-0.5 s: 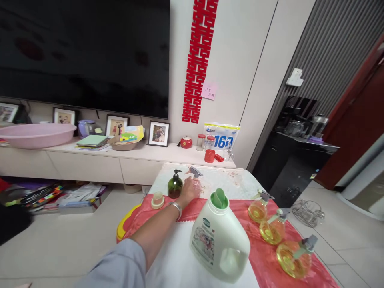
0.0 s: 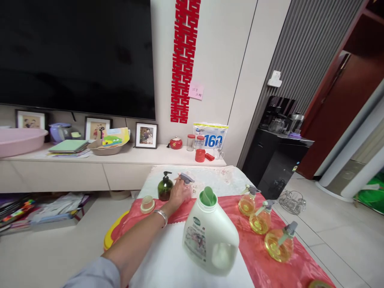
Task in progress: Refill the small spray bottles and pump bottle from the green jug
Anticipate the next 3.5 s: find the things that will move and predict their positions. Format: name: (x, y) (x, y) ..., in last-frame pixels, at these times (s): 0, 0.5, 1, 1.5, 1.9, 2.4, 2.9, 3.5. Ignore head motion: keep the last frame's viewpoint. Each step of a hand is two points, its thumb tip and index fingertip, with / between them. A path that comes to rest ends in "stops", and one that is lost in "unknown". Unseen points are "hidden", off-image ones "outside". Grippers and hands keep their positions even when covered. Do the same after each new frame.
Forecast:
pink spray bottle: (187, 191) (179, 203) outside outside outside outside outside outside
gray spray head with peach trigger: (186, 178) (175, 183) (160, 268) (164, 272) (163, 277) (157, 283) (163, 279) (164, 279)
left hand: (190, 189)/(189, 182) (182, 189)/(180, 190) (168, 279)/(169, 268) outside/(170, 271) outside/(169, 271) outside/(175, 277) outside/(174, 276) outside/(170, 268)

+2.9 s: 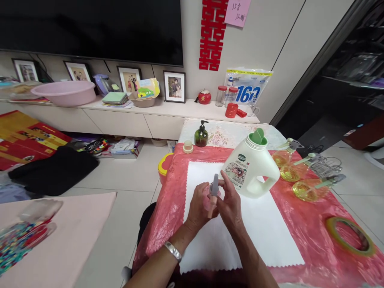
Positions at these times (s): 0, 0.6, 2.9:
gray spray head with peach trigger: (215, 186) (219, 184) (232, 224)
pale green detergent jug: (250, 166) (250, 166) (298, 208)
left hand: (220, 203)/(216, 189) (221, 205)/(213, 185) (220, 207)/(209, 183)
right hand: (211, 192)/(221, 171) (216, 190)/(220, 170) (320, 215)/(318, 206)

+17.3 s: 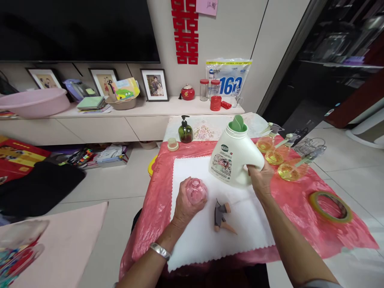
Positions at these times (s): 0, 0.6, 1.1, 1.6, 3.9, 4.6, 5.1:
pink spray bottle: (196, 191) (197, 191) (198, 192) (198, 192) (195, 199) (194, 198) (193, 196)
gray spray head with peach trigger: (221, 214) (221, 214) (222, 206) (251, 165) (192, 180) (194, 179) (195, 177)
right hand: (247, 157)/(250, 164) (242, 212)/(235, 200) (231, 206)/(224, 199) (229, 170)/(233, 152) (190, 194)/(192, 180) (192, 193)/(194, 182) (193, 189)/(190, 181)

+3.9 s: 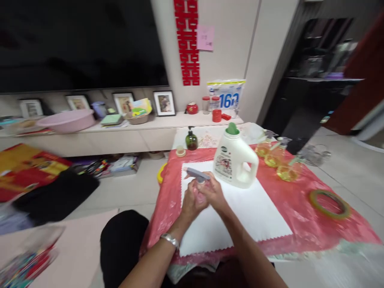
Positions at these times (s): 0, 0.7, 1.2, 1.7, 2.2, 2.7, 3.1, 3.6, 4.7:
right hand: (196, 186)/(197, 177) (197, 186)/(199, 177) (198, 181)/(195, 177) (198, 183)/(198, 177) (201, 184)/(198, 176) (203, 182)/(197, 176) (200, 184)/(201, 178) (199, 185)/(205, 181) (202, 184)/(203, 179)

